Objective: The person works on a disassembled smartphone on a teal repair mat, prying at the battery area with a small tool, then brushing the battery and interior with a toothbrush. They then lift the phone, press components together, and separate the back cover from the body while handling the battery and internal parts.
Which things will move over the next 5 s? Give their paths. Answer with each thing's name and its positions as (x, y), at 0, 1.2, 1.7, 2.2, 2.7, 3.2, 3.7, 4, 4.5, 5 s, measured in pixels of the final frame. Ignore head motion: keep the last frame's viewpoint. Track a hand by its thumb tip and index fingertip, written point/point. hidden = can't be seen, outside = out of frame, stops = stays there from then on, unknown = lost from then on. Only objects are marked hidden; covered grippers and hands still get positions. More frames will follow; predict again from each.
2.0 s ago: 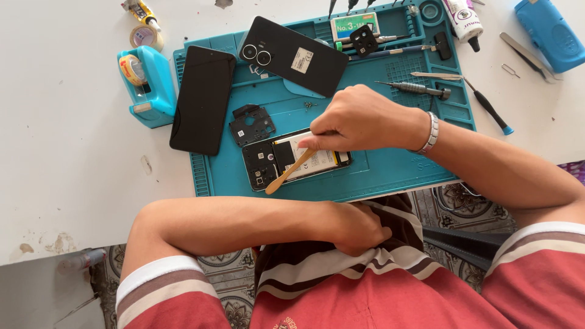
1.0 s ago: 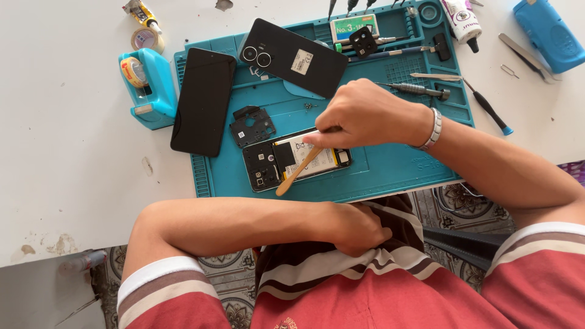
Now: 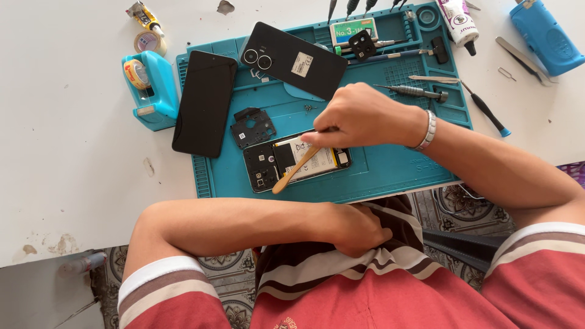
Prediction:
bamboo toothbrush: (309, 154) (320, 137) (323, 130) (326, 128) (331, 123) (333, 123) (337, 141) (336, 133) (332, 136) (323, 139)
right hand: (307, 142)/(336, 139) (320, 115)/(347, 119) (326, 107)/(346, 112) (331, 106)/(349, 110) (337, 100)/(353, 104) (341, 102)/(355, 104) (339, 122)/(350, 121) (342, 112)/(353, 110) (338, 114)/(351, 116) (325, 118)/(340, 121)

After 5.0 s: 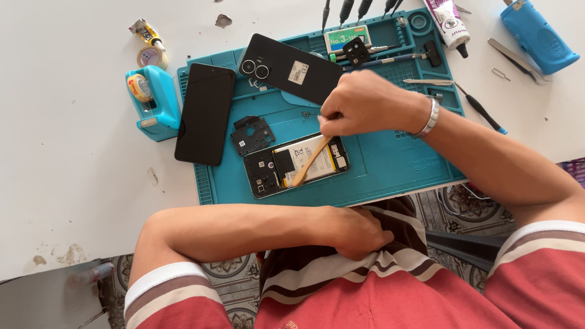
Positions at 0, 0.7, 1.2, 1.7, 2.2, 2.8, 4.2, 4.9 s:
bamboo toothbrush: (323, 144) (317, 137) (313, 139) (311, 134) (319, 117) (310, 131) (308, 121) (311, 153)
right hand: (324, 123)/(339, 125) (318, 115)/(344, 122) (314, 118)/(341, 126) (312, 113)/(342, 123) (320, 98)/(351, 106) (309, 115)/(342, 118) (311, 135)/(347, 116) (316, 163)/(351, 138)

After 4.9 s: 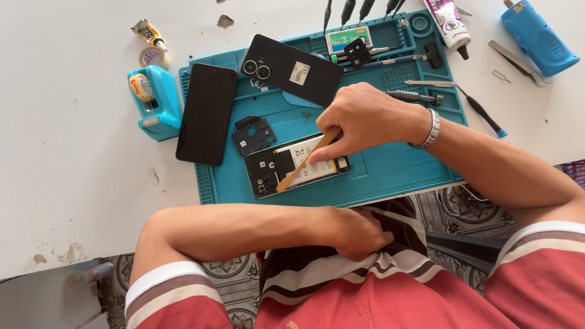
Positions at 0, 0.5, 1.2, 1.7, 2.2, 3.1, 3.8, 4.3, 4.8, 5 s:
bamboo toothbrush: (312, 154) (305, 153) (308, 158) (308, 158) (308, 156) (305, 150) (304, 143) (305, 157) (300, 157) (303, 146)
right hand: (317, 163)/(352, 138) (309, 164)/(344, 140) (314, 168)/(346, 145) (311, 167)/(344, 145) (311, 167)/(346, 143) (309, 163)/(344, 139) (306, 155)/(338, 137) (308, 167)/(342, 146) (304, 169)/(335, 148) (307, 159)/(343, 139)

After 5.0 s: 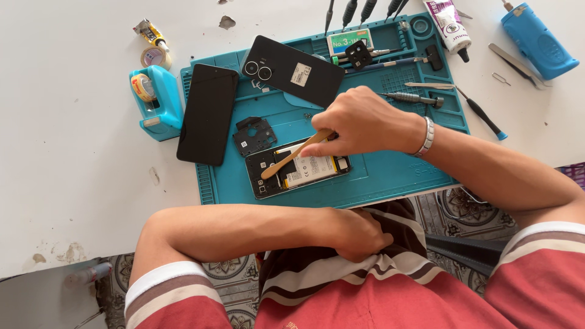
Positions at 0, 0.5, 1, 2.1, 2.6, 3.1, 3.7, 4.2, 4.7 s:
bamboo toothbrush: (303, 147) (298, 161) (303, 148) (301, 122) (311, 125) (316, 120) (331, 110) (333, 129) (327, 141)
right hand: (307, 160)/(343, 140) (311, 168)/(316, 155) (310, 154)/(327, 145) (308, 130)/(329, 121) (316, 131)/(343, 118) (319, 111)/(346, 112) (340, 90)/(361, 94) (337, 109)/(352, 110) (328, 121)/(351, 122)

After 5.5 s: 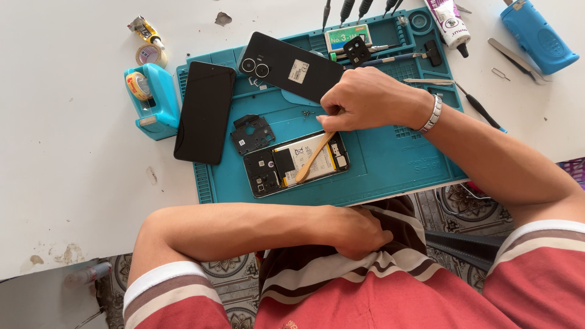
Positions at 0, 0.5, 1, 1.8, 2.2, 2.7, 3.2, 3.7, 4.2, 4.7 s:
bamboo toothbrush: (325, 139) (326, 139) (322, 139) (316, 131) (312, 54) (320, 55) (322, 65) (322, 65) (322, 65) (297, 145)
right hand: (324, 122)/(348, 122) (323, 122)/(348, 122) (318, 121)/(343, 115) (310, 119)/(343, 114) (325, 56)/(339, 54) (338, 53)/(342, 45) (316, 167)/(339, 139) (313, 160)/(338, 138) (324, 74)/(335, 60) (299, 138)/(314, 133)

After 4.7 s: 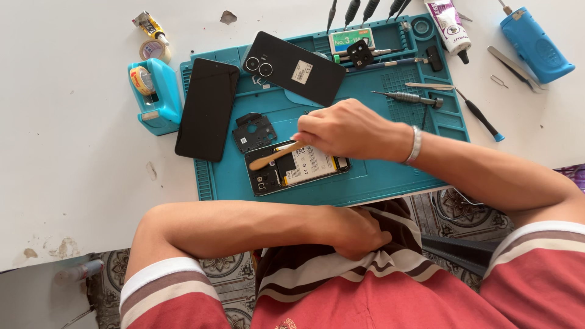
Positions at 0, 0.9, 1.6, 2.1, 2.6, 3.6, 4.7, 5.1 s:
bamboo toothbrush: (298, 145) (323, 51) (314, 61) stops
opened smartphone with exposed battery: (297, 164) (297, 164) (297, 163) (303, 152) (327, 67) (272, 139) (298, 127) (274, 105)
left hand: (363, 247)/(370, 239) (367, 248)/(374, 240) (361, 248)/(371, 239) (369, 250)/(374, 244) (340, 87)/(321, 53) (224, 67)/(261, 100) (296, 97)/(283, 106) (246, 50)/(271, 73)
right hand: (299, 138)/(314, 134) (332, 56)/(340, 48) (314, 193)/(292, 136) (306, 179)/(318, 137) (361, 35)/(321, 75) (309, 136)/(332, 121) (361, 61)/(374, 59) (337, 55)/(340, 49)

